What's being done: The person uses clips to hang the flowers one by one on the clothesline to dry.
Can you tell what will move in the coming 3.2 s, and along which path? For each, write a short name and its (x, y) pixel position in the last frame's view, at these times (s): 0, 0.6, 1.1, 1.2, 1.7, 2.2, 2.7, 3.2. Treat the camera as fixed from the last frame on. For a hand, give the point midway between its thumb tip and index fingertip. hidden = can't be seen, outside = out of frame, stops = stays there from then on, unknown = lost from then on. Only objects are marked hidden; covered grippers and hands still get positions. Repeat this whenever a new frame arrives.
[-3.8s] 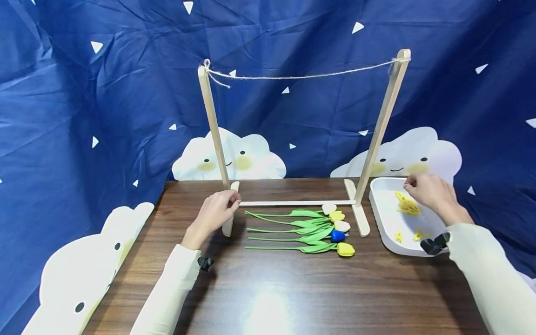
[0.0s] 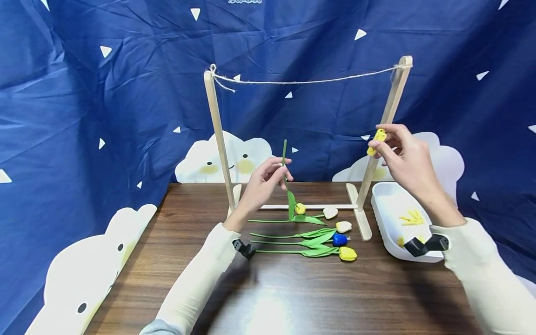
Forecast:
yellow tulip: (288, 190) (278, 162) (264, 138) (262, 135) (259, 126) (255, 124) stops
yellow clothespin: (377, 142) (335, 138) (307, 109) (302, 104) (271, 82) (249, 70) (244, 79) (244, 80)
left hand: (295, 167) (284, 144) (270, 114) (269, 109) (263, 98) (260, 96) stops
right hand: (379, 135) (337, 131) (308, 105) (302, 101) (273, 77) (255, 62) (250, 71) (251, 65)

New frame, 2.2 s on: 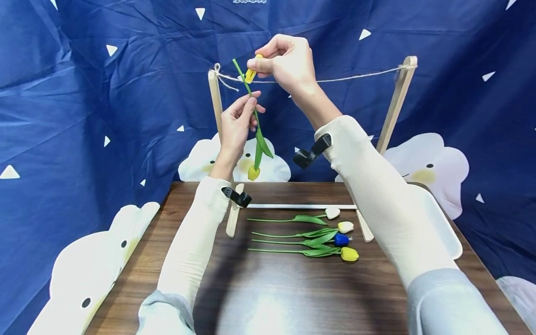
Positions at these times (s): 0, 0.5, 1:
yellow clothespin: (253, 70) (248, 78) (248, 80)

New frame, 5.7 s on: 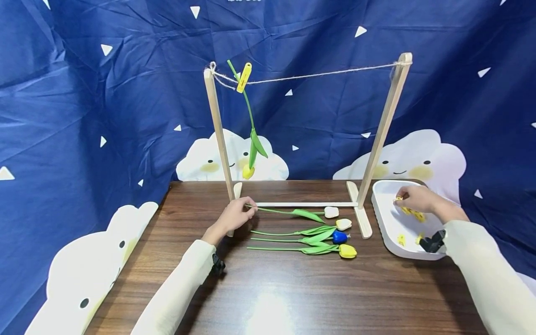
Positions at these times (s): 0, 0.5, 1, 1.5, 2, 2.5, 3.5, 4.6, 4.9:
white tulip: (292, 213) (293, 208) (289, 205) (290, 201) (287, 192) (287, 179) (283, 135) (277, 122) (277, 123)
yellow clothespin: (403, 205) (389, 193) (377, 194) (364, 197) (348, 191) (334, 175) (304, 111) (277, 65) (273, 72)
left hand: (263, 208) (269, 198) (274, 189) (284, 187) (287, 180) (294, 161) (290, 108) (285, 95) (284, 94)
right hand: (403, 202) (388, 191) (376, 191) (363, 194) (348, 189) (334, 172) (307, 106) (286, 54) (283, 58)

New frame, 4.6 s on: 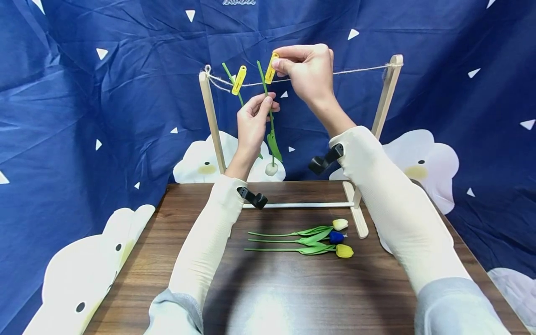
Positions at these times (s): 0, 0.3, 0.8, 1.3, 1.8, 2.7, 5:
yellow clothespin: (271, 68) (267, 74) (266, 78) stops
left hand: (279, 96) (279, 96) (277, 96) (276, 96) (275, 105) (264, 152) (255, 229)
right hand: (280, 57) (277, 61) (274, 67) (278, 63) (293, 75) (339, 113) (402, 227)

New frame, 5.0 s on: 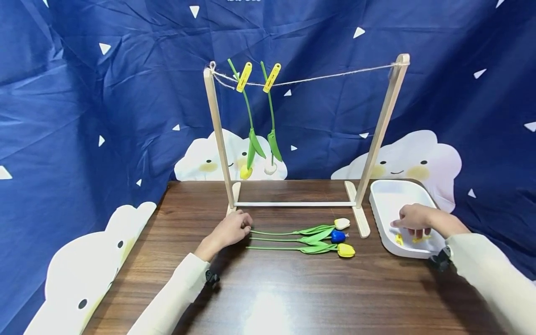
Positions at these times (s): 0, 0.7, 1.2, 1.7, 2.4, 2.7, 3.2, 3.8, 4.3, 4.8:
cream tulip: (298, 233) (299, 235) (300, 237) (300, 236) (300, 222) (302, 215) (301, 205) (303, 185) (304, 166) (308, 133)
yellow clothespin: (399, 239) hidden hidden hidden (384, 189) (375, 187) (354, 188) (339, 174) (327, 151) (326, 113)
left hand: (256, 227) (254, 235) (258, 240) (258, 235) (264, 206) (272, 193) (287, 185) (305, 174) (311, 147) (317, 114)

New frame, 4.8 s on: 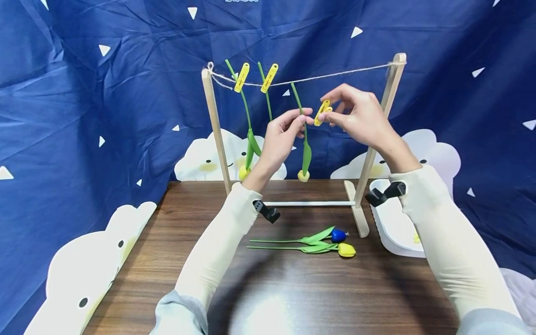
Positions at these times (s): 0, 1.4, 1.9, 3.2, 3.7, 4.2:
cream tulip: (305, 133) (297, 120) stops
yellow clothespin: (322, 113) (297, 76) stops
left hand: (314, 114) (306, 90) (305, 92) (292, 146) (277, 184) (267, 208)
right hand: (326, 108) (304, 69) (304, 64) (342, 75) (370, 110) (398, 152)

